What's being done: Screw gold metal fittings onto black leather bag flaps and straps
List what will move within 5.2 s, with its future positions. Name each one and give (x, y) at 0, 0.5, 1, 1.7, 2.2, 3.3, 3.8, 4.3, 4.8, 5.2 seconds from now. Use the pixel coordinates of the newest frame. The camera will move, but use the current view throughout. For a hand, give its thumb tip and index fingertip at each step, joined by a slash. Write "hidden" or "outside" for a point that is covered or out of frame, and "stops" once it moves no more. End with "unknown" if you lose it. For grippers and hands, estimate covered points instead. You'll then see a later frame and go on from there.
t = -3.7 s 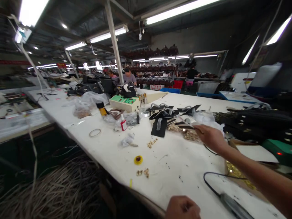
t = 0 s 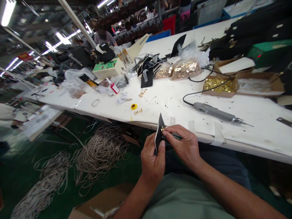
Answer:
black leather bag flap with beige lining: (160, 133) (167, 136) (179, 143) (184, 139) (184, 147) (185, 146) (185, 145) (186, 138) stops
pinch of small gold screws: hidden hidden hidden hidden hidden hidden hidden hidden (215, 83) (233, 74)
left hand: (163, 143)/(164, 133) (171, 147)/(163, 129) (173, 124)/(169, 116) (179, 116)/(179, 115) (185, 126)/(186, 125) (184, 123)/(182, 111) (186, 122)/(187, 119) stops
right hand: (164, 132)/(163, 133) (164, 133)/(164, 131) (177, 119)/(176, 126) (180, 114)/(179, 120) (187, 124)/(189, 128) (189, 122)/(192, 125) (189, 121)/(191, 123) (226, 94)/(222, 98) (213, 89)/(217, 86) (234, 79)/(231, 81)

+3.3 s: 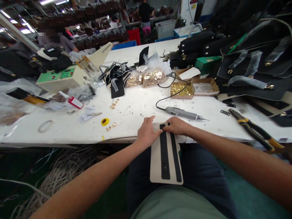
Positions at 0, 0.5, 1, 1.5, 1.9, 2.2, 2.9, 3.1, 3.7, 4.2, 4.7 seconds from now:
black leather bag flap with beige lining: (166, 155) (165, 154) (165, 146) (165, 144) (164, 146) (164, 147) (164, 150) stops
pinch of small gold screws: hidden hidden hidden (180, 89) (190, 81) (200, 98) (201, 103) stops
left hand: (161, 131)/(158, 119) (163, 129)/(163, 126) stops
right hand: (165, 129)/(168, 131) (165, 127)/(167, 129) (188, 99)/(187, 102) (179, 94)/(181, 91) (191, 85)/(190, 86) (201, 100)/(199, 101) (208, 106)/(205, 106) (207, 104)/(205, 105) (214, 106)/(211, 106) (212, 105)/(210, 107) (204, 103)/(203, 104)

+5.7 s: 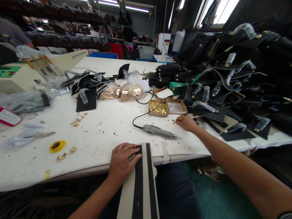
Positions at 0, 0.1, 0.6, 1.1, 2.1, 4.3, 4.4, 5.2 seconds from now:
black leather bag flap with beige lining: (140, 182) (139, 182) (139, 182) (139, 182) (139, 181) (141, 156) (140, 159) (141, 175)

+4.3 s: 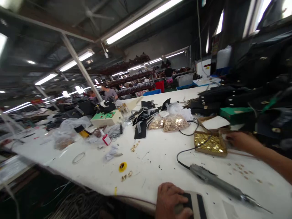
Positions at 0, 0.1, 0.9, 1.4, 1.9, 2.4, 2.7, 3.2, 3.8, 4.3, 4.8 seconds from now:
black leather bag flap with beige lining: (191, 207) (189, 212) outside outside outside outside outside outside outside stops
left hand: (191, 211)/(185, 202) (186, 206)/(186, 200) (187, 202)/(186, 196) stops

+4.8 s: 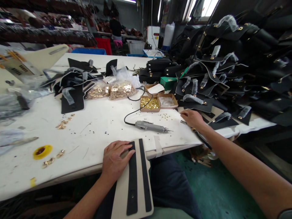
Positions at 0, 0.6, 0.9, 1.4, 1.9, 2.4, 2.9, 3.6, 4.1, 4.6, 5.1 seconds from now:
right hand: (182, 116)/(180, 115) (183, 126)/(182, 127) (177, 118)/(177, 121) (173, 118)/(173, 120) (172, 118)/(172, 119) (172, 117)/(173, 118) (173, 119)/(173, 118) (177, 119)/(177, 120) (177, 122)/(176, 122) (176, 121)/(175, 122) (170, 116)/(171, 117)

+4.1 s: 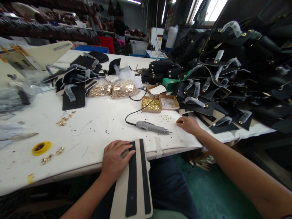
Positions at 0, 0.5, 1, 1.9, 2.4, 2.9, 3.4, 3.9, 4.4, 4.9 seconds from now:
right hand: (178, 124)/(177, 124) (177, 123)/(177, 124) (171, 117)/(172, 118) (172, 117)/(173, 119) (172, 116)/(173, 119) (185, 125)/(184, 126) (183, 128)/(183, 129) (174, 118)/(173, 119) (169, 118)/(171, 121) (169, 120)/(170, 122)

